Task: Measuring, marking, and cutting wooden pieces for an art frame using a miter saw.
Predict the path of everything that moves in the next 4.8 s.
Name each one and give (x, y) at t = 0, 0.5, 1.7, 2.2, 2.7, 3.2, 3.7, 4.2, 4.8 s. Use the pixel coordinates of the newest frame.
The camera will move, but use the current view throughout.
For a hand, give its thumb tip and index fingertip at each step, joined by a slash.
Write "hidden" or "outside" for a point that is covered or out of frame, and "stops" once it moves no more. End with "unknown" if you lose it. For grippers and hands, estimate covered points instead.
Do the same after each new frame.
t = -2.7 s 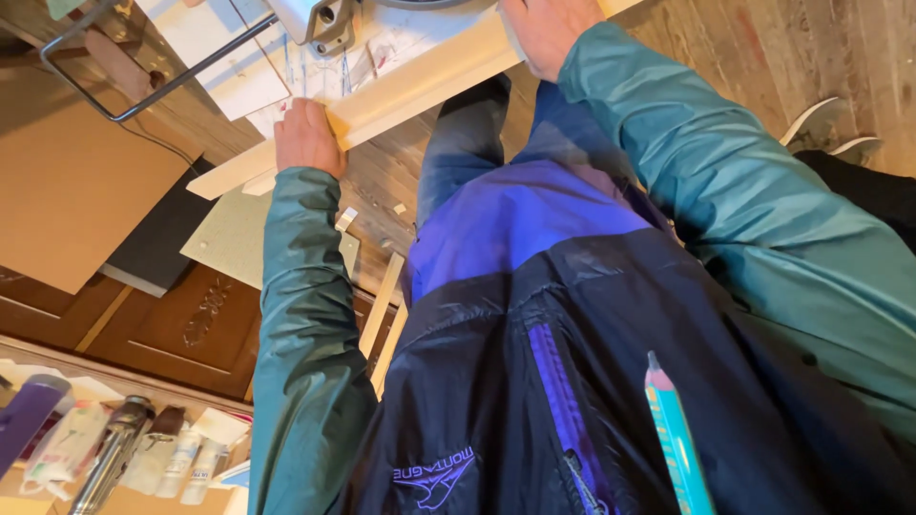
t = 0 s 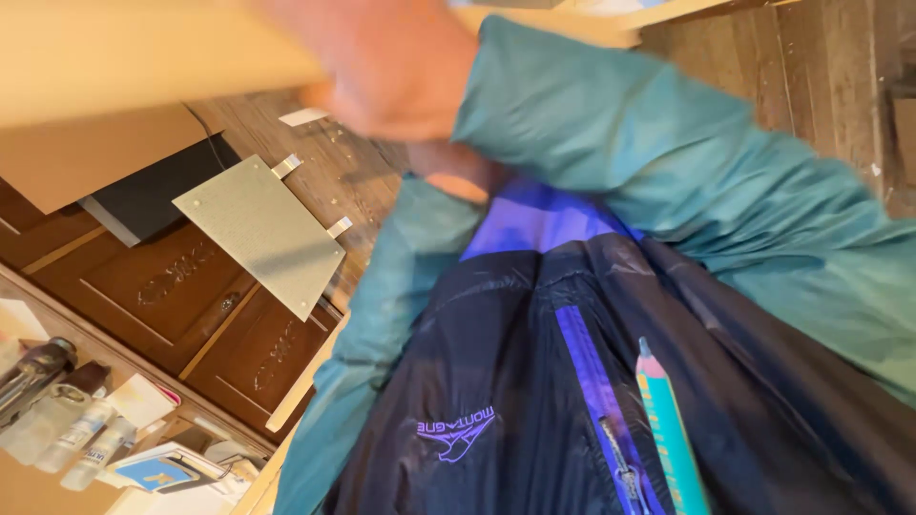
pale wooden frame strip with mitred ends: (336, 50) (550, 101) (563, 105) (525, 147) (516, 151) stops
pale wooden frame strip: (630, 20) (630, 20) (548, 82) (519, 112) (496, 113) (502, 115) stops
left hand: (503, 101)/(478, 54) (414, 144)/(414, 122) (447, 131)/(453, 110) (351, 106)/(285, 92) (392, 97)/(336, 62) (391, 95)/(359, 69) (395, 89)/(366, 78) (387, 89)/(364, 86) (387, 91)/(368, 87)
right hand: (316, 98)/(274, 30) (502, 121)/(500, 107) (538, 118)/(545, 96) (557, 165)/(557, 135) (561, 175)/(555, 149) (567, 178)/(569, 155) (573, 180)/(572, 156) stops

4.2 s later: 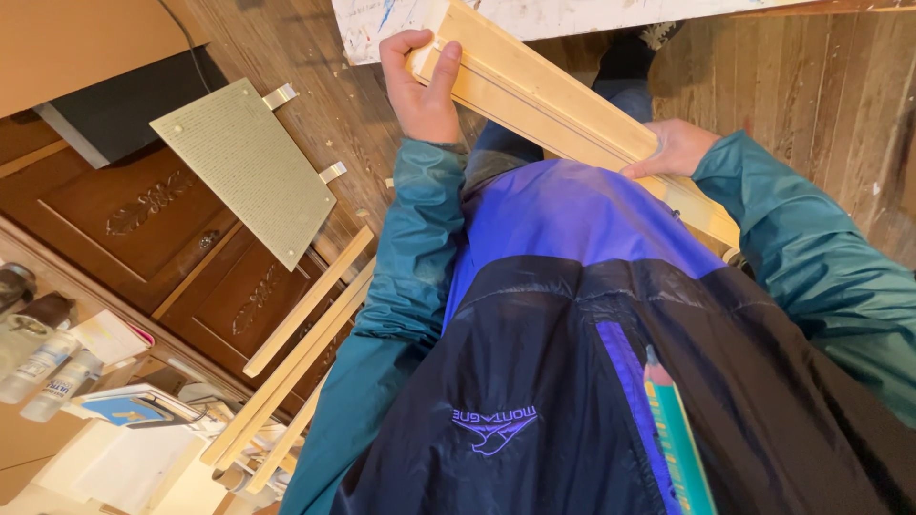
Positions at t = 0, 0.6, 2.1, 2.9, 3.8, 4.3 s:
pale wooden frame strip with mitred ends: (580, 142) (580, 144) (583, 143) (582, 143) (595, 148) (618, 143)
pale wooden frame strip: (594, 110) (594, 113) (596, 110) (595, 111) (607, 117) (632, 112)
left hand: (452, 48)/(425, 39) (452, 50)/(431, 41) (455, 47)/(432, 34) (444, 48)/(402, 27) (453, 39)/(409, 21) (483, 33)/(454, 16)
right hand: (626, 176)/(620, 150) (631, 176)/(620, 151) (629, 172)/(621, 153) (622, 176)/(618, 147) (579, 164)/(617, 93) (608, 171)/(646, 96)

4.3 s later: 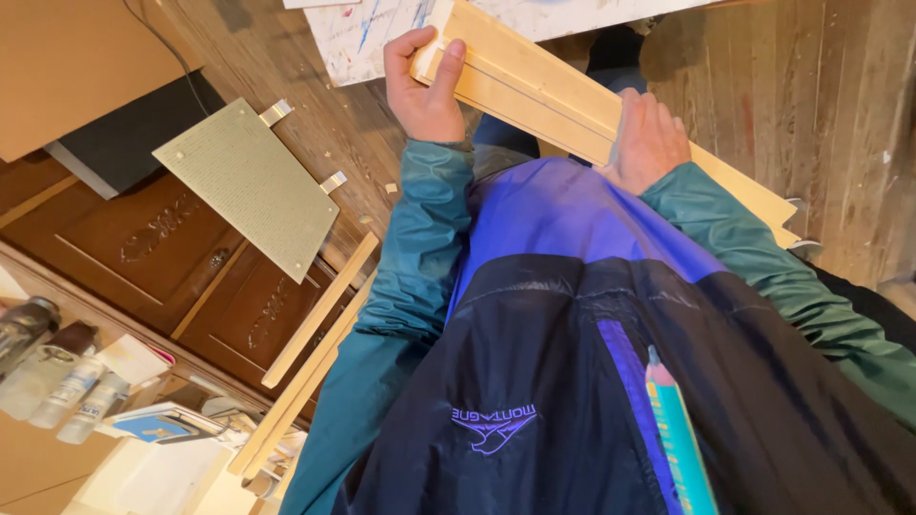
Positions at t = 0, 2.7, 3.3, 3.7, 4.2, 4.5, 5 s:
pale wooden frame strip with mitred ends: (601, 143) outside (834, 130) (786, 160) (771, 115) (752, 106) (741, 101)
pale wooden frame strip: (613, 112) outside (865, 102) (800, 119) (772, 76) (751, 67) (742, 59)
orange spring clamp: hidden outside (552, 105) (466, 158) (432, 138) (421, 100) (449, 104)
left hand: (457, 47)/(427, 34) outside (538, 96)/(565, 91) (485, 175)/(478, 167) (461, 158)/(457, 132) (434, 130)/(409, 101) (413, 122)/(409, 92)
right hand: (597, 168)/(627, 93) (895, 108)/outside (803, 159)/(869, 100) (752, 172)/(801, 96) (746, 137)/(782, 73) (737, 124)/(762, 49) (731, 104)/(751, 36)

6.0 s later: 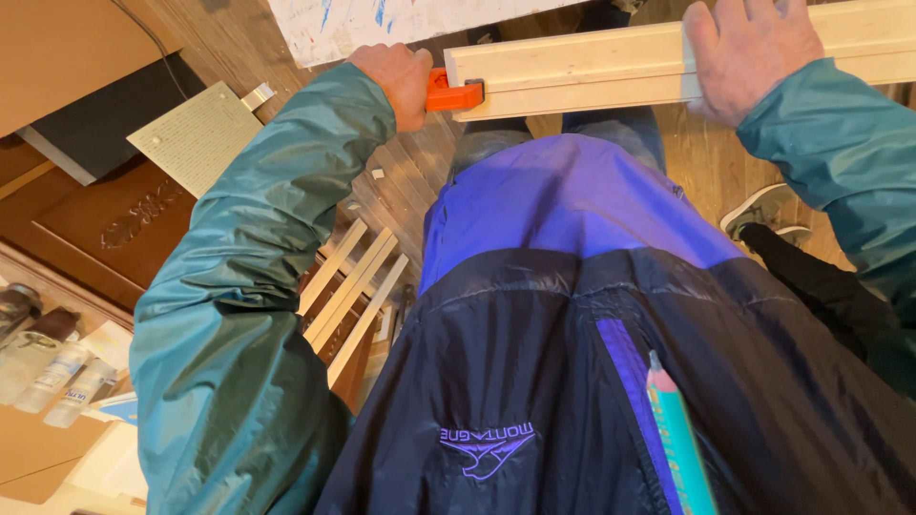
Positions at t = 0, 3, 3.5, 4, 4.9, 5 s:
pale wooden frame strip with mitred ends: (708, 83) (440, 18) (541, 3) (528, 16) (509, 6) (504, 8)
pale wooden frame strip: (708, 44) (436, 6) outside (530, 1) outside outside
orange spring clamp: (451, 93) (120, 27) (224, 19) (272, 30) (251, 33) (247, 34)
turquoise pencil: (678, 436) (678, 436) (603, 464) (601, 299) (598, 53) (598, 56)
left hand: (413, 105)/(411, 76) (517, 3)/outside outside (634, 2)/outside (629, 4)/outside (629, 4)/outside

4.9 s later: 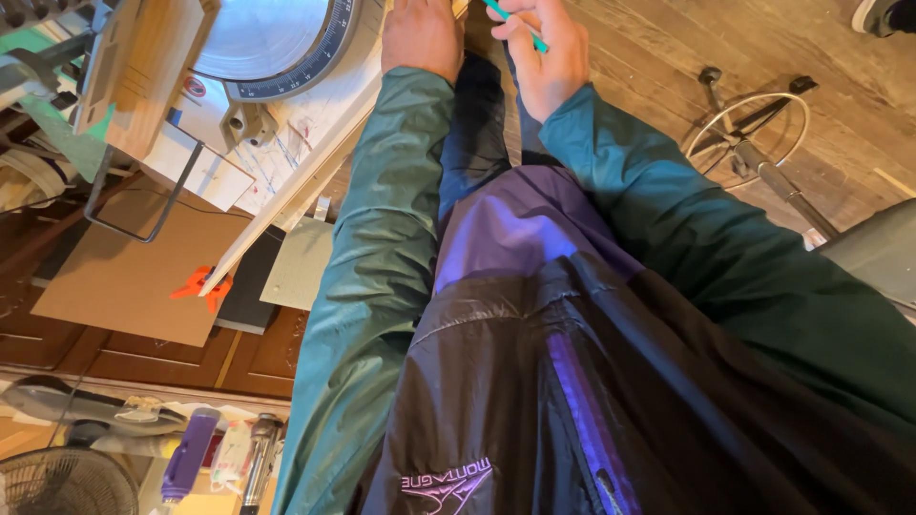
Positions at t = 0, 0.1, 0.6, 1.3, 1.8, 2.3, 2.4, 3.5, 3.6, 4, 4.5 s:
pale wooden frame strip with mitred ends: (365, 107) (363, 111) (363, 110) (360, 116) (372, 99) (372, 93) (381, 86) (322, 151) (312, 167) (321, 144) (367, 136)
pale wooden frame strip: (358, 99) (356, 102) (356, 101) (352, 108) (367, 90) (367, 84) (375, 77) (316, 146) (308, 164) (316, 140) (362, 132)
orange spring clamp: (206, 286) (206, 286) (208, 286) (203, 288) (202, 290) (200, 288) (200, 294) (168, 326) (175, 322) (200, 283) (200, 291)
turquoise pencil: (512, 21) (514, 25) (514, 26) (521, 30) (570, 54) (585, 28) (590, 18) (534, 430) stops
left hand: (463, 16)/outside (464, 15)/(440, 4) (466, 15)/(444, 13) (464, 15)/(446, 14) (388, 69)/(380, 66) (367, 104)/(356, 92) (363, 110)/(352, 96) (308, 187)/(289, 175) (292, 218)/(261, 210) (228, 297)/(168, 280) (207, 300)/(183, 289)
right hand: (513, 21)/(507, 5) (510, 21)/(505, 4) (505, 20)/(498, 3) (522, 30)/(517, 24) (567, 51)/(561, 47) (573, 41)/(571, 29) (574, 40)/(570, 28) (325, 205)/(280, 182) (332, 193)/(294, 172) (325, 154)/(313, 151) (389, 145)/(366, 135)

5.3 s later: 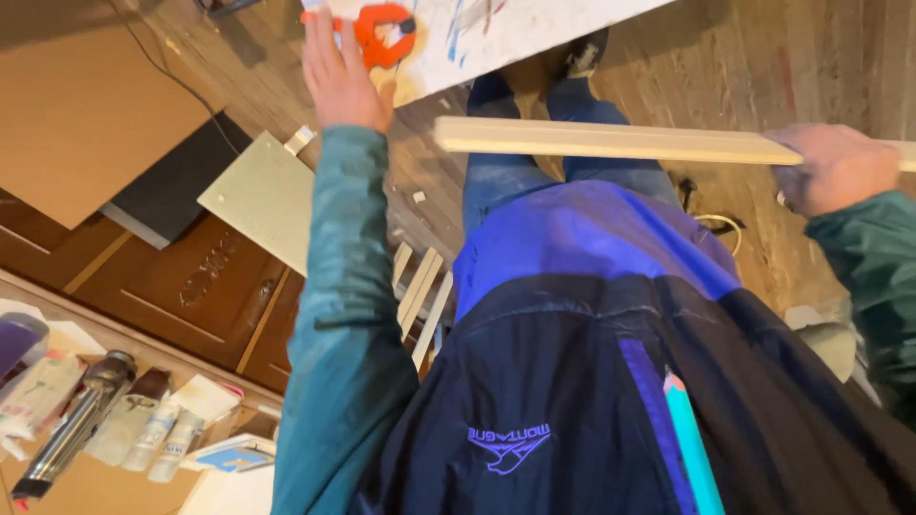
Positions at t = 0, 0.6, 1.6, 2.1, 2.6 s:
pale wooden frame strip with mitred ends: (744, 147) (608, 121) outside outside (863, 74)
pale wooden frame strip: (744, 140) (603, 107) (558, 65) (536, 58) (537, 69)
orange spring clamp: (375, 36) (401, 46) stops
left hand: (402, 88)/(354, 29) (578, 117)/(575, 104) (571, 57)/(576, 46) (608, 30)/(611, 16) (594, 36)/(613, 8)
right hand: (776, 164)/(758, 146) (700, 133)/(698, 107) outside unknown

